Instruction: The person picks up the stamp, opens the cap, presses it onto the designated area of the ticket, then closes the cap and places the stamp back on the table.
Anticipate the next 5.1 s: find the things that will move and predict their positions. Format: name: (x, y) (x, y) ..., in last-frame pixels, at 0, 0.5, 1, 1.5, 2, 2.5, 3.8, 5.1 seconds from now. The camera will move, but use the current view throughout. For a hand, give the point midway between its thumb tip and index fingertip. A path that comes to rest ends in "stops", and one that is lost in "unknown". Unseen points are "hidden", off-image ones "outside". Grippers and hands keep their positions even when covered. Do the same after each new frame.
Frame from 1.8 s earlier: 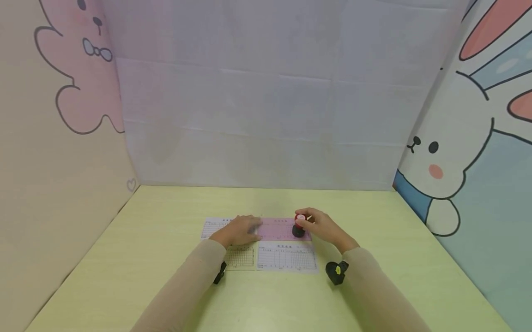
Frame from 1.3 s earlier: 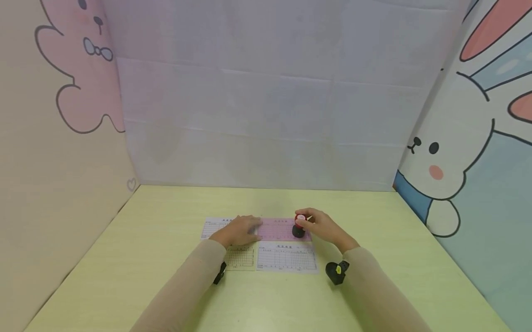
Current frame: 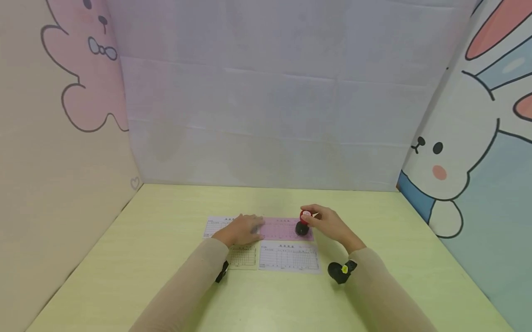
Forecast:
red-handled stamp: (303, 223) (305, 218) (306, 216) (301, 217) (295, 221) (291, 224) (258, 240) (244, 250)
left hand: (263, 229) (263, 228) (262, 228) (249, 225) (226, 231) (209, 244) (202, 253) (202, 254)
right hand: (300, 213) (303, 208) (304, 207) (299, 208) (292, 211) (288, 215) (253, 231) (237, 244)

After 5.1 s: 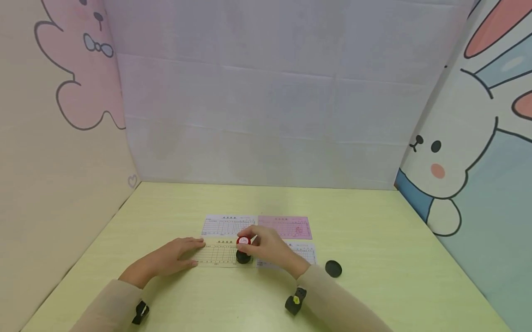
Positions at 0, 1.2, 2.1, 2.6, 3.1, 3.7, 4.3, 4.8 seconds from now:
red-handled stamp: (244, 250) (243, 251) (242, 250) (243, 251) (242, 251) (243, 250) (244, 251) (257, 243)
right hand: (236, 243) (234, 245) (235, 245) (234, 246) (234, 246) (234, 245) (236, 245) (250, 238)

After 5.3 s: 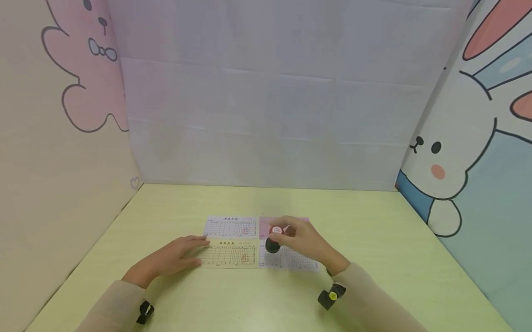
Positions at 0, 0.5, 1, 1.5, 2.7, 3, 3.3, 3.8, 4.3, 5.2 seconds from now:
red-handled stamp: (274, 239) (287, 240) (303, 247) (313, 250) (307, 253) stops
left hand: (205, 251) (228, 248) (251, 252) (264, 253) stops
right hand: (267, 232) (282, 233) (298, 240) (308, 244) (302, 245) stops

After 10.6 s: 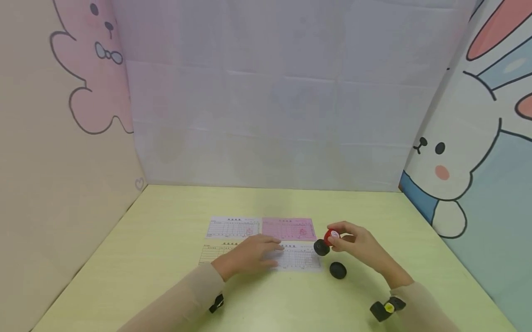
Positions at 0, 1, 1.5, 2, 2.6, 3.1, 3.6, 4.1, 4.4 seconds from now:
red-handled stamp: (327, 243) (361, 247) (368, 249) (372, 253) (370, 254) (362, 255) (352, 251) (336, 248) (325, 246)
round black stamp cap: (338, 270) (338, 270) (338, 270) (337, 270) (338, 269) (332, 259) (323, 251) (309, 244) (305, 245)
left hand: (279, 256) (319, 264) (334, 267) (339, 271) (339, 272) (334, 263) (325, 255) (312, 248) (308, 249)
right hand: (327, 234) (363, 237) (370, 238) (376, 242) (374, 242) (369, 244) (360, 243) (345, 244) (335, 244)

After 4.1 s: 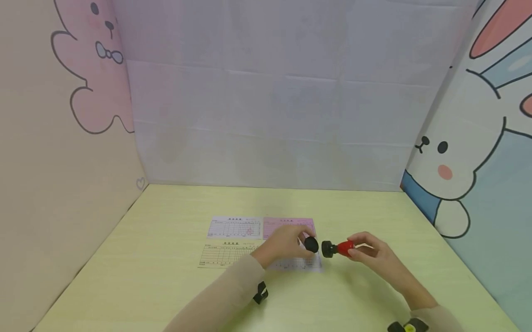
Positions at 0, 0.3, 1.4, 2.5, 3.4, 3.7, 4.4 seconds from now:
red-handled stamp: (338, 248) (327, 246) (315, 244) (313, 243) (310, 239) (312, 237) (323, 235)
round black stamp cap: (311, 244) (306, 245) (299, 242) (299, 242) (295, 239) (297, 238) (309, 238)
left hand: (313, 248) (309, 249) (301, 246) (301, 244) (300, 241) (301, 239) (290, 238)
right hand: (347, 244) (336, 244) (324, 243) (321, 240) (317, 239) (319, 237) (331, 232)

